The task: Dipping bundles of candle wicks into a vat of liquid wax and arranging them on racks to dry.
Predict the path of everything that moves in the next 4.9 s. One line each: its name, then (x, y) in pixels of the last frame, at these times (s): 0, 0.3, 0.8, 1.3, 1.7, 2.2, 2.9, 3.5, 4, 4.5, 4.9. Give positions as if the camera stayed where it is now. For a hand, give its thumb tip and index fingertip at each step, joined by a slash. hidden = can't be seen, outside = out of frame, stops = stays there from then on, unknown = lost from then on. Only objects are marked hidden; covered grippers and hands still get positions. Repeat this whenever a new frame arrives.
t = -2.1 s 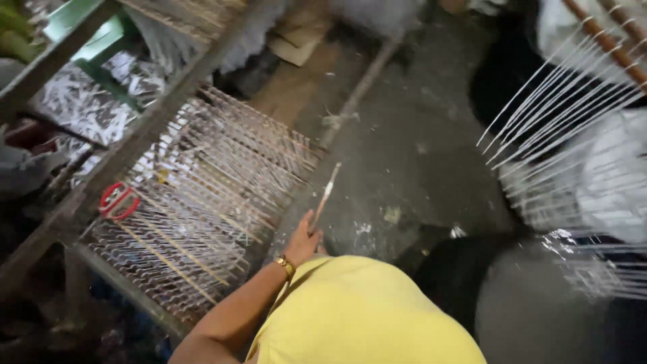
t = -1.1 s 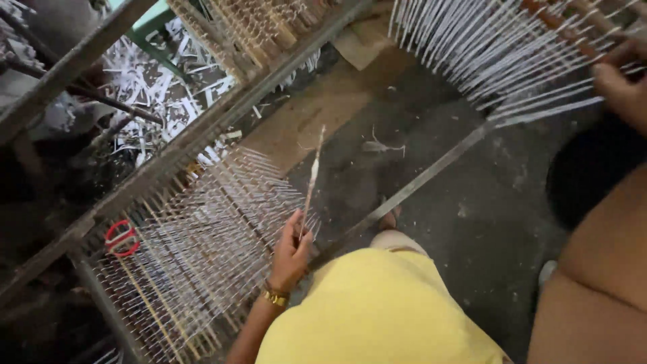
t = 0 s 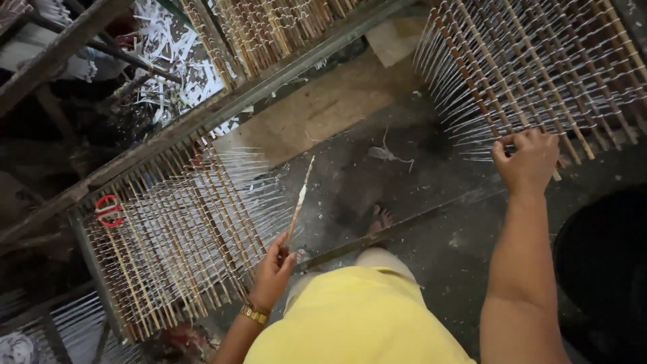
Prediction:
wax-coated wooden stick: (302, 197) (307, 196) (310, 201) (315, 200) (317, 200) (284, 216) (178, 249) (204, 232) (197, 232) (179, 244) (205, 236)
bunch of rods with hanging wicks: (490, 81) (494, 85) (497, 95) (501, 101) (493, 84) stops
bunch of rods with hanging wicks: (207, 45) (207, 45) (207, 45) (207, 45) (207, 45) (207, 45) (207, 45) (189, 37) (177, 28) (143, 55) (301, 121)
left hand: (294, 254)/(287, 233) (297, 252)/(292, 232) (298, 255)/(296, 234) (301, 254)/(298, 234) (302, 254)/(301, 234) (277, 271)/(275, 252) (178, 284)/(187, 269) (198, 272)/(210, 261) (192, 269)/(201, 257) (176, 281)/(193, 273) (199, 290)/(212, 272)
right hand: (497, 142)/(501, 144) (500, 141)/(505, 143) (497, 144)/(503, 143) (505, 149)/(509, 146) (538, 189)/(538, 196) (549, 174)/(563, 182) (248, 82)/(248, 77) (218, 68)/(210, 42) (216, 59)/(207, 36) (242, 113)/(213, 59) (392, 202)/(384, 163)

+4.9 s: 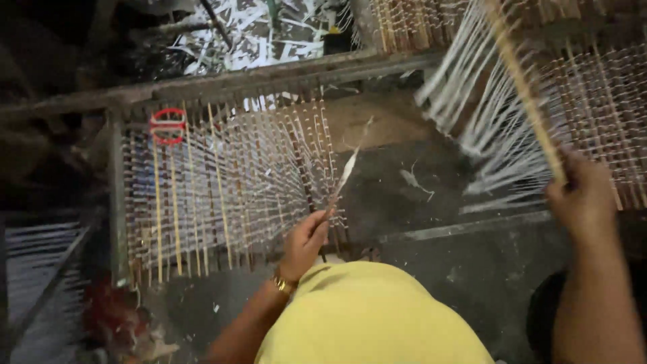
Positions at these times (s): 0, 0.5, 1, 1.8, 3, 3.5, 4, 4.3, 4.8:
wax-coated wooden stick: (348, 171) (372, 189) (327, 192) hidden hidden hidden hidden (351, 223) (351, 223)
bunch of rods with hanging wicks: (521, 86) (432, 138) (426, 138) (556, 212) stops
dark wooden rod with wicks: hidden hidden (428, 139) (533, 98) (564, 115) (544, 119) (550, 125) (559, 122) (558, 119)
left hand: (325, 224)/(333, 212) (339, 235)/(343, 223) (302, 226)/(304, 216) (500, 169)/(529, 162) (612, 204)/outside (552, 138)/(596, 141) (522, 149)/(601, 145) (554, 189)/(547, 175) (581, 174)/(579, 147)
right hand: (556, 183)/(560, 148) (447, 214)/(452, 188) (434, 205)/(441, 186) (607, 198)/(603, 173) outside outside outside outside outside

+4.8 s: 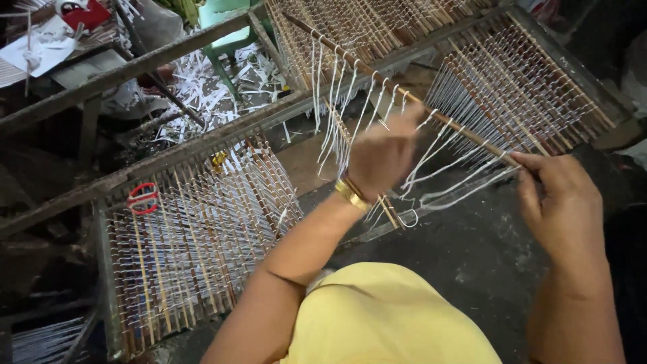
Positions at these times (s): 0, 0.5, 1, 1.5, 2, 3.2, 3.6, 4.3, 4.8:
dark wooden rod with wicks: (404, 93) (408, 95) (409, 93) (417, 96) (435, 70) (402, 143) (402, 155) (402, 154) (389, 160)
left hand: (422, 125)/(422, 107) (425, 120)/(438, 104) (448, 138)/(470, 122) (393, 100)/(402, 77) (440, 137)/(448, 115) (296, 286)/(297, 270) (321, 269)/(324, 260) (422, 212)/(418, 215) (346, 215)/(350, 203)
right hand: (523, 173)/(515, 156) (528, 173)/(520, 155) (527, 170)/(520, 153) (533, 165)/(533, 148) (564, 146)/(560, 127) (443, 193)/(440, 181) (434, 198)/(431, 187) (434, 200)/(431, 189) (417, 208)/(416, 199)

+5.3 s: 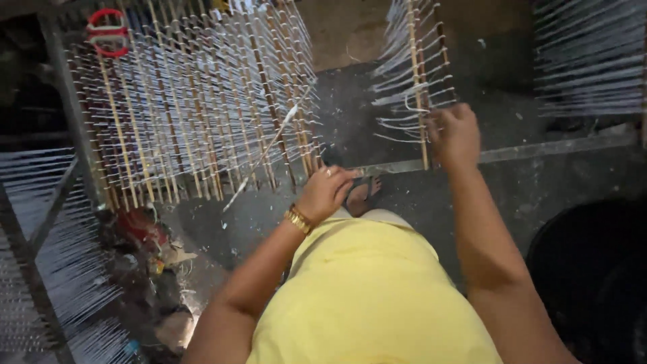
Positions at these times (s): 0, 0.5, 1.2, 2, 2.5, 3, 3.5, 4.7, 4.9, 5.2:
bunch of rods with hanging wicks: (419, 81) (409, 72) (418, 55) (437, 79) (435, 83) (439, 83) (436, 78) (418, 91) (416, 88) (418, 84)
left hand: (351, 183)/(357, 174) (327, 200)/(332, 189) (348, 198)/(351, 188) (345, 198)/(348, 195) (350, 197)/(335, 207) (353, 198)/(341, 205) (356, 197)/(344, 203) (340, 203)/(338, 199) stops
right hand: (429, 125)/(433, 118) (425, 98)/(430, 99) (432, 146)/(433, 144) (443, 157)/(436, 144) (445, 157)/(443, 155) (443, 170)/(439, 172) (441, 173)/(439, 174) (445, 142)/(440, 113) (453, 134)/(439, 115) (442, 149)/(442, 128)

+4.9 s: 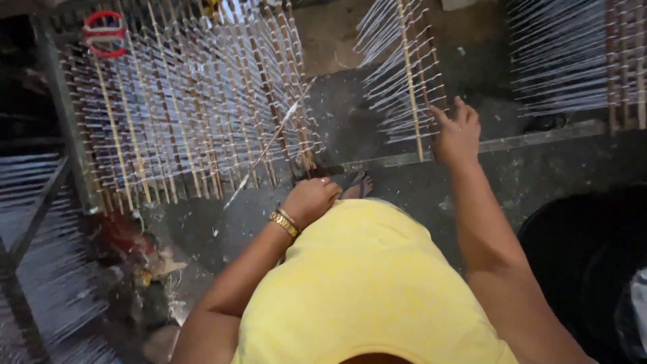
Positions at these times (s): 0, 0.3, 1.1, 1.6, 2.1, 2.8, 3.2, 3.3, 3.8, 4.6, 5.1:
bunch of rods with hanging wicks: (418, 76) (419, 75) (420, 80) (421, 79) (420, 77) (419, 73) (420, 72) (420, 74) (421, 76) (418, 61) (418, 55)
dark wooden rod with wicks: (436, 63) (438, 65) (437, 67) (438, 69) (437, 64) (435, 59) (435, 61) (437, 63) (437, 68) (433, 49) (434, 43)
left hand: (340, 199)/(335, 196) (342, 196)/(338, 193) (340, 198)/(336, 195) (339, 197)/(334, 195) (336, 198)/(331, 197) (329, 195)/(326, 198) (330, 196)/(326, 194) (331, 196)/(326, 195) (332, 197)/(327, 195) (329, 198)/(325, 196) (325, 199)/(323, 195)
right hand: (445, 128)/(432, 109) (435, 143)/(434, 123) (429, 140)/(418, 122) (428, 139)/(420, 117) (432, 111)/(427, 89) (438, 106)/(425, 78) (435, 123)/(430, 96) (434, 121)/(428, 100) (439, 133)/(432, 112) (429, 113)/(416, 93) (423, 122)/(417, 90)

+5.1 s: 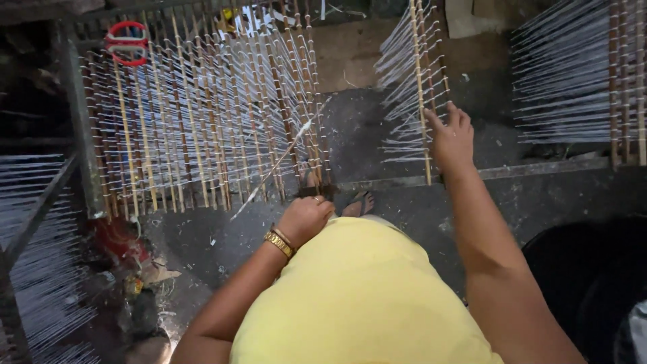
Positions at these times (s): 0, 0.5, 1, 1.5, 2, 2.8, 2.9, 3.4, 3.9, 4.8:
wax-coated wooden stick: (283, 157) (283, 157) (283, 157) (291, 138) (292, 139) (390, 292) outside outside outside outside
bunch of rods with hanging wicks: (428, 81) (427, 78) (430, 91) (421, 66) (433, 66) (558, 316) outside outside outside outside
dark wooden rod with wicks: (444, 71) (442, 65) (446, 82) (434, 71) (447, 63) (610, 359) outside outside outside outside
left hand: (332, 214)/(330, 211) (328, 214)/(324, 214) (329, 213)/(326, 211) (289, 171)/(293, 163) (283, 163)/(285, 152) (356, 276)/(384, 282) (377, 342)/(408, 354) outside outside outside
right hand: (430, 144)/(426, 113) (434, 126)/(424, 109) (456, 142)/(443, 131) (414, 144)/(428, 131) (446, 134)/(449, 133) outside outside outside outside outside

